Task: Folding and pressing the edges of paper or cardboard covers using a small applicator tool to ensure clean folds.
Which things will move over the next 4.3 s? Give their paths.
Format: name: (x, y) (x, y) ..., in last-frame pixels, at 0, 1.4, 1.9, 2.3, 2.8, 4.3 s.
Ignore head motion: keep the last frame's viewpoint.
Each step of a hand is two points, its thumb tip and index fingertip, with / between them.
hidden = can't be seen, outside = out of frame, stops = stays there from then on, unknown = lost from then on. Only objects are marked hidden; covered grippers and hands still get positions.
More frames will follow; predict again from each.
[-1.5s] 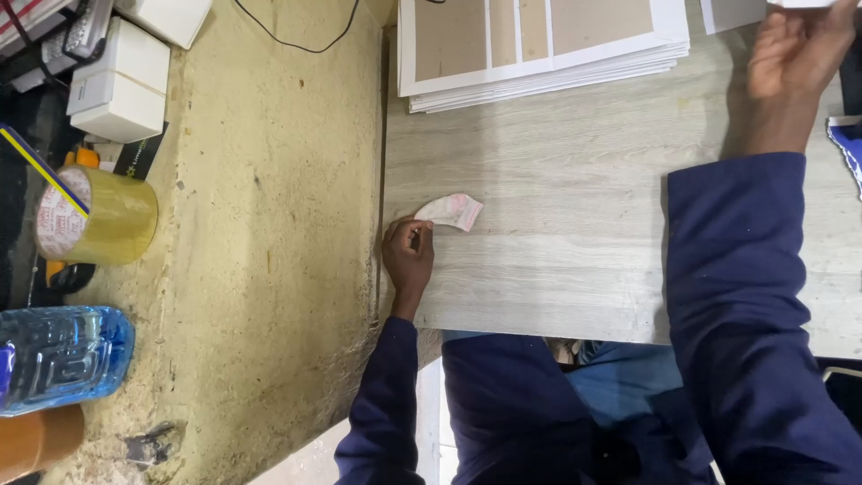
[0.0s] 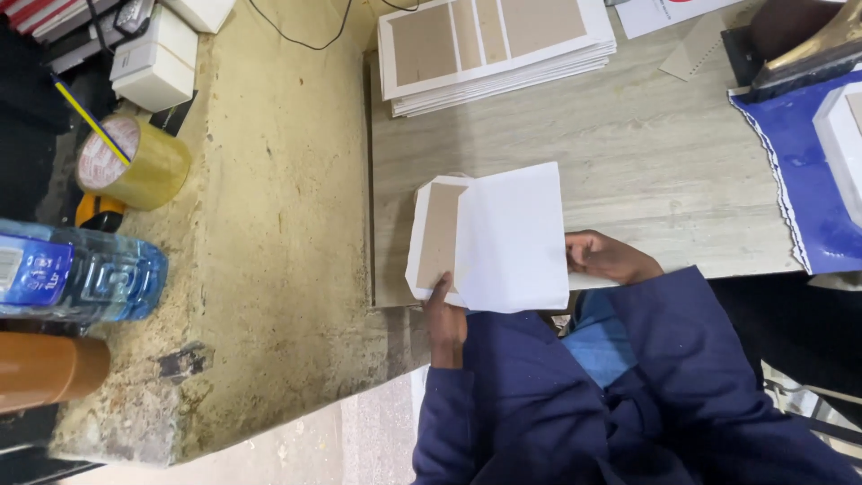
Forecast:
white paper cover with brown cardboard panels: (488, 240) (501, 262) (505, 263) (507, 264) (507, 265) (534, 276)
left hand: (445, 270)/(441, 254) (482, 304)/(469, 288) (483, 312)/(474, 291) (484, 312)/(470, 289) (484, 314)/(466, 291) (432, 318)/(433, 306)
right hand: (567, 253)/(537, 255) (545, 305)/(536, 287) (549, 301)/(539, 290) (553, 300)/(544, 287) (560, 298)/(551, 284) (474, 237)/(456, 222)

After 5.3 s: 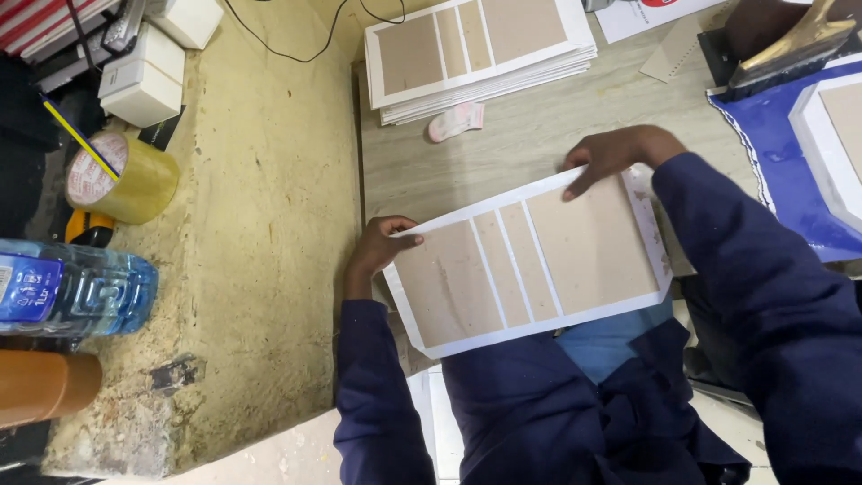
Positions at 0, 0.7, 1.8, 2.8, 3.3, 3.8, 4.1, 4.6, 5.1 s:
white paper cover with brown cardboard panels: (523, 261) (520, 239) stops
left hand: (423, 244)/(423, 232) (427, 206)/(422, 202) (482, 191)/(481, 196) (500, 210)/(509, 202) (496, 210)/(501, 196) (482, 211)/(459, 185) (468, 213)/(462, 204) (456, 223)/(424, 203) (448, 220)/(431, 215)
right hand: (565, 198)/(572, 183) (572, 178)/(566, 158) (503, 214)/(509, 188) (511, 209)/(514, 185) (507, 211)/(514, 195) (507, 206)/(525, 188) (516, 207)/(524, 187) (513, 202)/(541, 185) (534, 194)/(566, 168)

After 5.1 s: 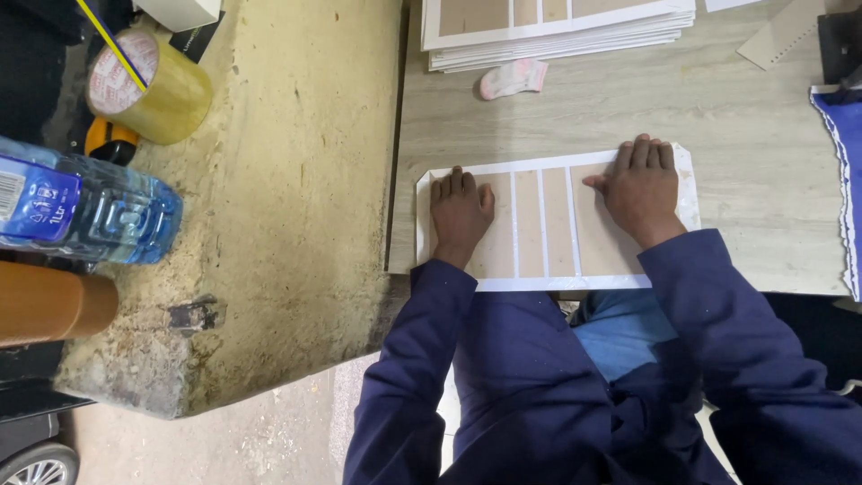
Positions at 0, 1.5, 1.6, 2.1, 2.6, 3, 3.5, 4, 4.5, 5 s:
white paper cover with brown cardboard panels: (556, 222) (553, 222) (552, 222) (554, 218) (555, 223) (565, 299) (602, 276) (615, 231) (558, 205) (547, 202)
small pink and white sock: (513, 79) (522, 168) (519, 154) (457, 161) (485, 89) stops
left hand: (487, 187)/(468, 178) (483, 184)/(480, 164) (482, 184)/(480, 165) (487, 184)/(488, 184) (541, 295)/(533, 324) (476, 282)/(472, 294) (544, 302)/(496, 242) (485, 265)/(476, 259) (456, 166)/(450, 160) (509, 155)/(498, 148)
right hand: (588, 174)/(628, 150) (527, 175)/(527, 178) (524, 158)/(525, 159) (460, 163)/(461, 166) (519, 141)/(512, 111) (531, 205)/(533, 177) (547, 227)/(536, 209) (711, 115)/(718, 112) (643, 148)/(642, 130) (539, 170)/(551, 136)

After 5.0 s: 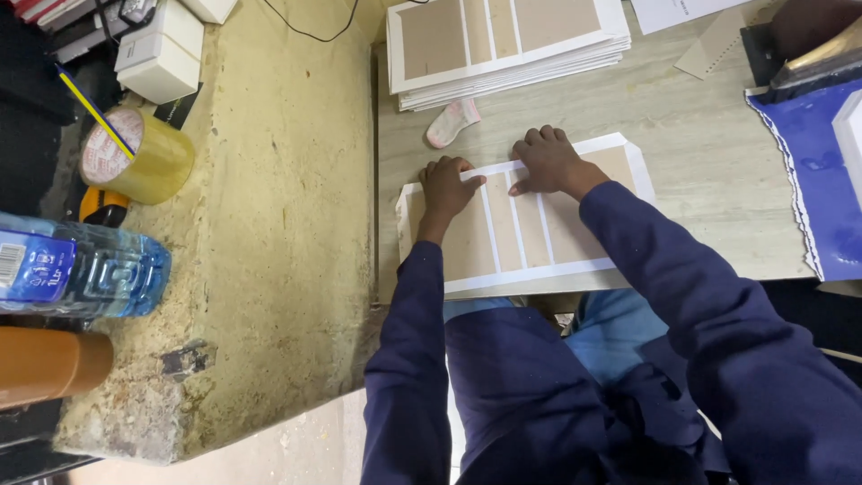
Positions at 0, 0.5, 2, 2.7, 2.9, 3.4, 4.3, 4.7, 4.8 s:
left hand: (481, 179)/(471, 173) (490, 178)/(493, 179) (493, 197)/(486, 183) (509, 193)/(504, 176) (509, 193)/(508, 183) (479, 202)/(460, 183) (454, 206)/(441, 191) stops
right hand: (511, 190)/(518, 158) (512, 190)/(525, 176) (522, 190)/(542, 180) (522, 190)/(538, 181) (527, 184)/(547, 153) (529, 184)/(552, 169) (553, 181)/(577, 164) (559, 176)/(594, 145) (559, 176)/(593, 148)

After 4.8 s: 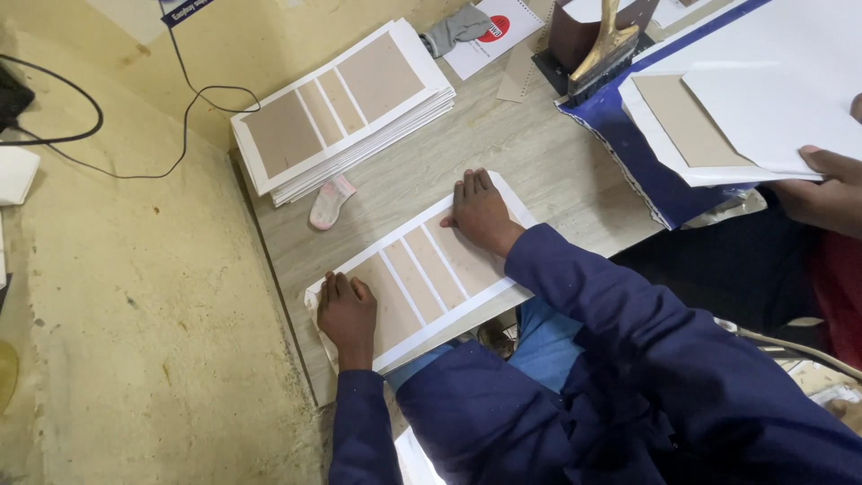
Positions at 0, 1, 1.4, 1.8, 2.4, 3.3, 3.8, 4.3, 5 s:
white paper cover with brown cardboard panels: (426, 269) (428, 273) (427, 270) (428, 271) (424, 269) (443, 284) (433, 346) (432, 353) (436, 357)
small pink and white sock: (330, 202) (357, 237) (462, 182) (357, 271) (460, 188) (347, 198) stops
left hand: (353, 281)/(343, 277) (348, 280)/(346, 268) (348, 280)/(344, 268) (346, 281)/(335, 267) (346, 281)/(342, 272) (400, 370)/(397, 373) (374, 317)/(335, 300) (302, 313)/(330, 307) (311, 320)/(311, 312)
right hand: (440, 219)/(459, 186) (346, 245)/(341, 235) (459, 176)/(464, 173) (352, 262)/(354, 260) (461, 183)/(460, 180) (418, 244)/(423, 228) (458, 281)/(461, 268) (425, 223)/(408, 221) (413, 240)/(413, 237)

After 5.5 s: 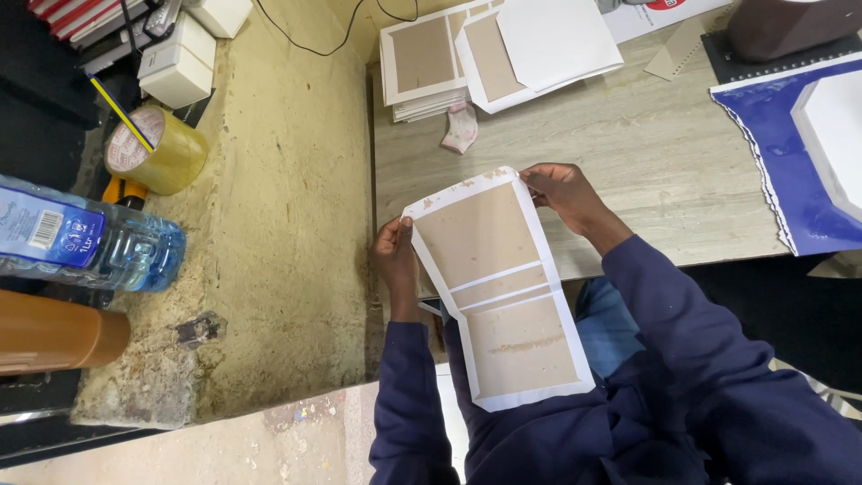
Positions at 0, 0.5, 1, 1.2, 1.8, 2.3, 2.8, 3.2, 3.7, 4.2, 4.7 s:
white paper cover with brown cardboard panels: (501, 288) (504, 283) (503, 283) (504, 287) (535, 250) (535, 257) (532, 259) (535, 256) (539, 255) (533, 251) (534, 249)
small pink and white sock: (461, 128) (461, 128) (461, 128) (461, 128) (461, 128) (461, 128) (461, 128) (461, 128) (461, 128) (468, 146) (505, 146)
left hand: (406, 221)/(407, 217) (416, 217)/(417, 209) (409, 224)/(414, 216) (404, 230)/(410, 225) (451, 165)/(445, 177) (462, 175)/(466, 169) (482, 191)/(482, 163) (484, 191)/(488, 176) (497, 180)/(486, 157) (491, 178)/(490, 173) (499, 184)/(496, 187)
right hand: (525, 178)/(515, 181) (533, 164)/(537, 178) (530, 169)/(540, 185) (533, 174)/(542, 193) (543, 125)/(550, 130) (470, 192)/(476, 163) (488, 188)/(484, 185) (500, 176)/(533, 144) (499, 175)/(533, 158) (477, 161)/(468, 150) (515, 165)/(517, 161)

